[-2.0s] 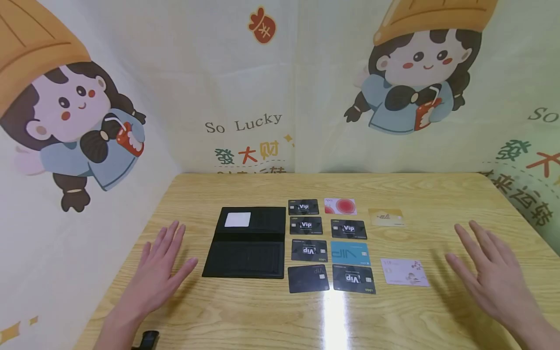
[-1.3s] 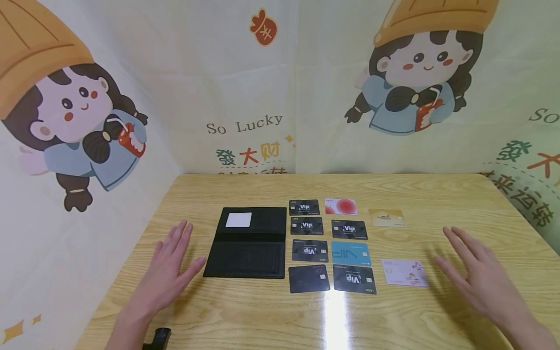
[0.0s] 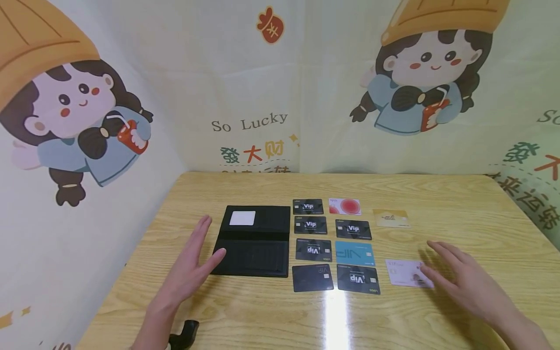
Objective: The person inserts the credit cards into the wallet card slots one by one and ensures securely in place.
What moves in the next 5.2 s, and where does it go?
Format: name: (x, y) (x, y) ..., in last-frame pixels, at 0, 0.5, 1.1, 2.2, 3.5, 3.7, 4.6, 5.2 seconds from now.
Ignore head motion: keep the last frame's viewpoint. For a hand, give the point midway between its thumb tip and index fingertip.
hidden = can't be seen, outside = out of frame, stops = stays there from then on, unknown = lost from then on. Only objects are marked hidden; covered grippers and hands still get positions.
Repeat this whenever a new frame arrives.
left hand: (215, 235) (219, 235) (223, 239) (229, 249) (229, 251) unknown
right hand: (428, 257) (423, 263) (418, 270) (418, 277) (425, 277) stops

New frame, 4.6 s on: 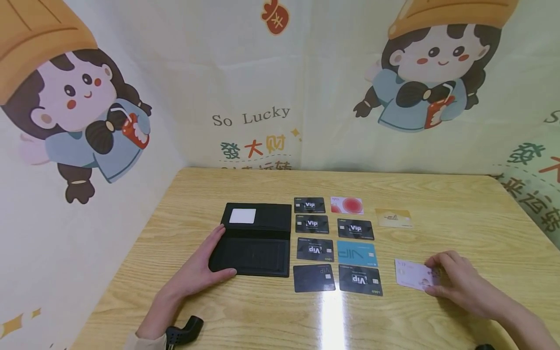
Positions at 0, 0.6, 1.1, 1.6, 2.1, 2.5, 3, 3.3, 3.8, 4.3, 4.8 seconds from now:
pale pink floral card: (417, 275) (419, 275) (419, 275) (417, 274) (408, 265) (390, 255) (374, 251) (370, 250) (355, 244) (328, 242) (305, 247)
right hand: (429, 282) (429, 281) (428, 280) (429, 275) (420, 266) (402, 256) (387, 253) (382, 252) (366, 246) (338, 245) (313, 251)

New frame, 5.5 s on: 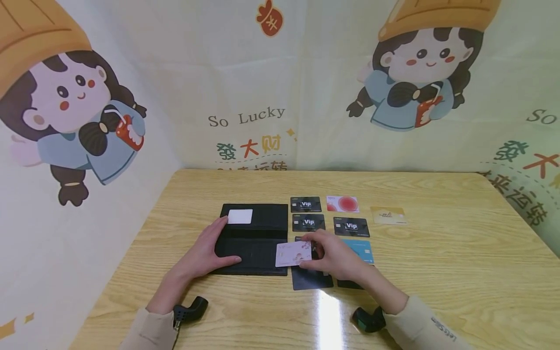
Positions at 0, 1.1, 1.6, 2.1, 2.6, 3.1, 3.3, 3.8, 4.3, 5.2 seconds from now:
pale pink floral card: (294, 254) (294, 252) (293, 254) (296, 250) (296, 253) (292, 257) (291, 257) (289, 256) (286, 256) (283, 257)
right hand: (299, 257) (299, 255) (299, 256) (302, 253) (302, 255) (296, 261) (293, 260) (296, 261) (289, 259) (285, 260)

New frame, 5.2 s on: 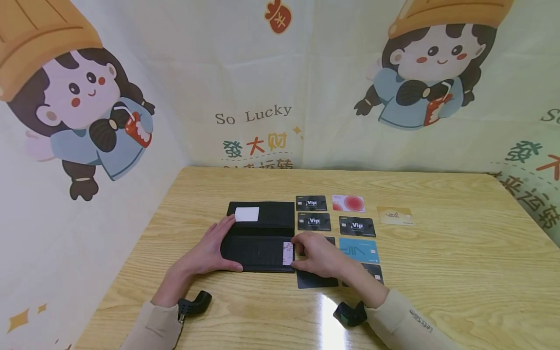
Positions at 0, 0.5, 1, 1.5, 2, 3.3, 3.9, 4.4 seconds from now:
black VIP card: (373, 273) (373, 273) (373, 273) (373, 273) (373, 273) (371, 284) (367, 279) (340, 251)
right hand: (290, 257) (291, 257) (316, 260) (350, 272) (368, 283) (368, 281) (371, 275) (341, 247)

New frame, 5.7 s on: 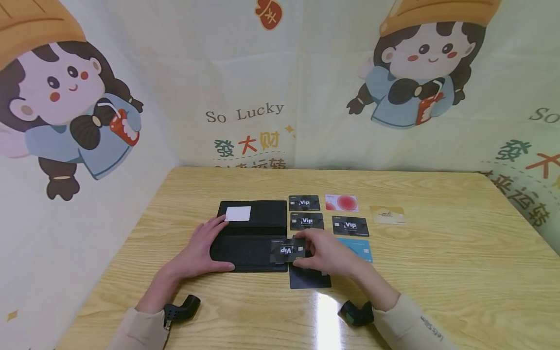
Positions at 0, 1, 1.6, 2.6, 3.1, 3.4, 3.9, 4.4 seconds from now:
black VIP card: (288, 251) (284, 252) (279, 253) stops
right hand: (292, 253) (297, 255) (282, 258) (276, 256) (299, 256) (308, 262) (319, 277) (322, 284)

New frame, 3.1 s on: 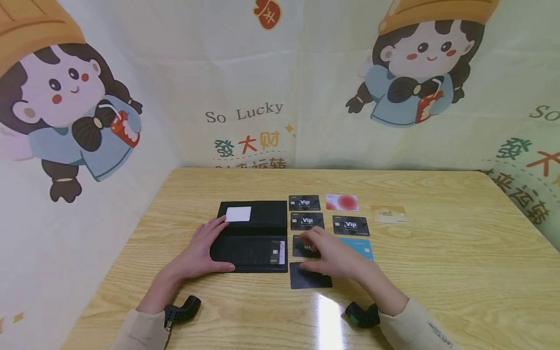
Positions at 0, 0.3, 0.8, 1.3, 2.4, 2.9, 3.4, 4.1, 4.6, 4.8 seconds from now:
plain black chip card: (311, 276) (311, 276) (311, 276) (311, 278) (309, 275) (306, 258) (298, 249) (290, 247) (285, 248) (285, 248)
right hand: (298, 255) (308, 261) (319, 275) (321, 282) (318, 277) (316, 261) (309, 253) (299, 250) (293, 251) (293, 252)

